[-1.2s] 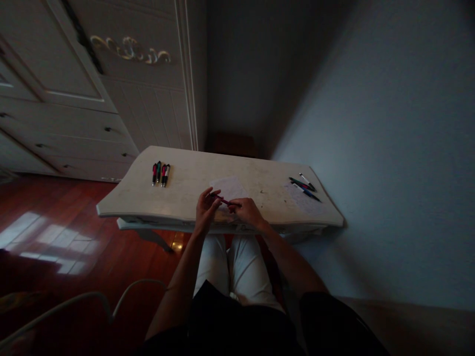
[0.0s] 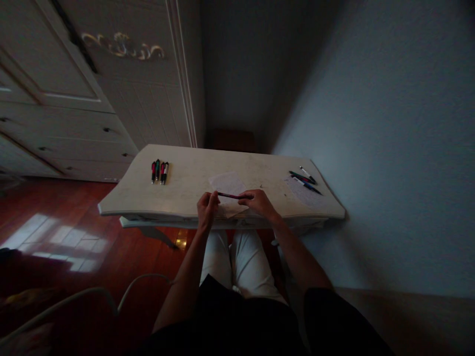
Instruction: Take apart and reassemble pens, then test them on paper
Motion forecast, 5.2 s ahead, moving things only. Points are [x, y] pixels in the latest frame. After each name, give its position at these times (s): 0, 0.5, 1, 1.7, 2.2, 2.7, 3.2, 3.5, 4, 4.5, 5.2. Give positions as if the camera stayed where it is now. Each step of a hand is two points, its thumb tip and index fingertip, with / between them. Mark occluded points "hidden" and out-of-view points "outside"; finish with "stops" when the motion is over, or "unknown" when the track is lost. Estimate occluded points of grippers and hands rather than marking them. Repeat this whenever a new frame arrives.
black pen grip section: [246, 197] [244, 198] [246, 195] [247, 198] [249, 197] [248, 199] [250, 198] [255, 196] [260, 194] [264, 195] [263, 197]
left hand: [216, 192]/[217, 201] [220, 193]/[219, 202] [224, 197]/[223, 198] [225, 195]/[224, 201] [227, 198]/[222, 187] [222, 192]/[223, 207] [226, 196]/[224, 198] [223, 195]/[221, 195] [225, 195]/[223, 194] [224, 194]/[224, 192] [219, 194]/[222, 193]
right hand: [238, 202]/[235, 198] [237, 203]/[234, 200] [238, 198]/[236, 195] [239, 199]/[237, 198] [241, 198]/[239, 199] [242, 202]/[240, 201] [244, 199]/[242, 198] [249, 197]/[247, 196] [255, 196]/[253, 195] [259, 197]/[256, 196] [259, 198]/[256, 197]

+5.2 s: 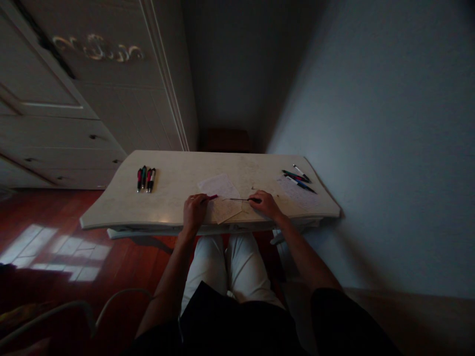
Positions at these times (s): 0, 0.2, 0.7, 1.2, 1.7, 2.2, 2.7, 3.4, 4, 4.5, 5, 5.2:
black pen grip section: [255, 200] [255, 200] [255, 200] [253, 201] [255, 200] [257, 195] [244, 201] [255, 194] [265, 193] [263, 192] [258, 200] [257, 202]
left hand: [207, 200]/[211, 199] [214, 199]/[216, 196] [232, 201]/[235, 201] [230, 199]/[234, 201] [229, 198]/[232, 199] [229, 198]/[231, 199] [229, 198]/[232, 199] [226, 196]/[229, 197] [227, 196]/[228, 193] [225, 195]/[226, 193] [245, 206]/[247, 202] [246, 205]/[248, 204]
right hand: [250, 202]/[247, 201] [250, 202]/[247, 201] [249, 202]/[246, 200] [248, 202]/[245, 201] [250, 201]/[247, 200] [252, 196]/[247, 191] [245, 202]/[238, 197] [254, 196]/[250, 191] [261, 193]/[260, 192] [263, 195]/[261, 190] [255, 203]/[254, 200] [253, 205]/[253, 202]

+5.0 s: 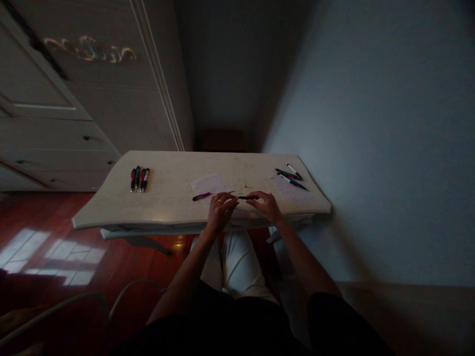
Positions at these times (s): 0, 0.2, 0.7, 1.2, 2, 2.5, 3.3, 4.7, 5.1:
black pen grip section: [249, 198] [249, 199] [249, 200] [260, 189] stops
left hand: [237, 203]/[239, 200] [238, 203]/[240, 201] [239, 206]/[241, 204] [195, 199]/[196, 195] [196, 192]/[189, 208] [186, 193]/[184, 206] [208, 205]/[207, 201] [204, 203]/[210, 196] [200, 198]/[206, 196]
right hand: [247, 200]/[246, 198] [245, 202]/[245, 199] [248, 202]/[247, 199] [262, 190]/[262, 189] [257, 193]/[266, 207] [262, 193]/[264, 209] [251, 198]/[257, 209] [228, 194]/[228, 195] [234, 194]/[235, 197]

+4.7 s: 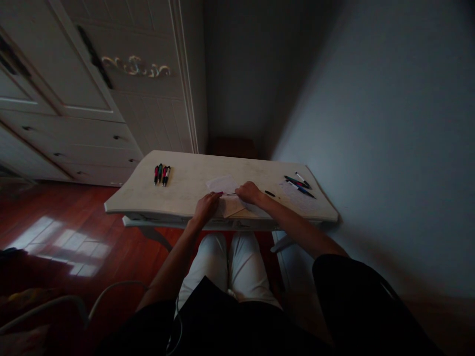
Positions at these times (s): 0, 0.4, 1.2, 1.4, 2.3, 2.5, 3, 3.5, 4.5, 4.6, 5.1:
thin ink refill: [232, 194] [247, 190] [241, 198] stops
left hand: [218, 200]/[223, 194] [215, 195]/[220, 193] [222, 195]/[221, 193] [223, 197]/[222, 194] [224, 199]/[223, 197] [224, 199]/[223, 197] [224, 199]/[223, 199] [226, 200]/[225, 198] [212, 190]/[213, 189] [211, 191]/[212, 189] [216, 198]/[216, 196]
right hand: [240, 193]/[240, 195] [247, 193]/[247, 196] [245, 200]/[244, 201] stops

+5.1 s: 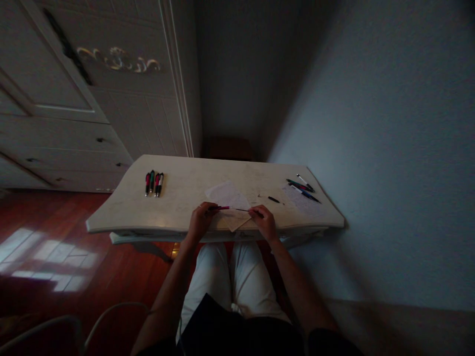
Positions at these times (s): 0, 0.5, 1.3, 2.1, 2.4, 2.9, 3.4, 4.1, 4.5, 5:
thin ink refill: [243, 210] [244, 210] [238, 211] [235, 213] [234, 212] [236, 205] [235, 203] [235, 207] stops
right hand: [249, 211]/[249, 212] [250, 211]/[249, 212] [241, 211]/[240, 212] [239, 212]/[237, 213] [237, 211]/[236, 212] [245, 208]/[249, 195] [256, 204]/[254, 205] [247, 207]/[245, 209] [247, 206]/[245, 208] [242, 208]/[240, 209]

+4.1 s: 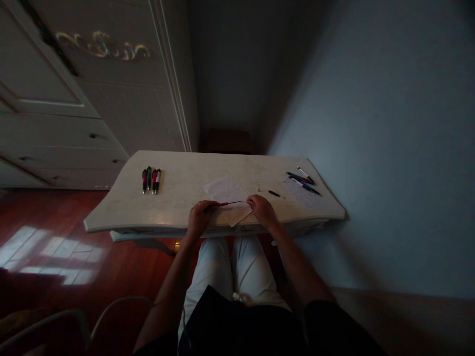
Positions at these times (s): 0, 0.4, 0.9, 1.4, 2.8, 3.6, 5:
black pen grip section: [274, 193] [274, 193] [274, 193] [274, 193] [274, 193] [255, 205] [238, 207]
right hand: [248, 202]/[246, 203] [247, 201]/[245, 203] [242, 203]/[240, 204] [239, 203]/[236, 205] [278, 197]/[275, 195] [257, 207]/[254, 205] [241, 208]/[238, 206]

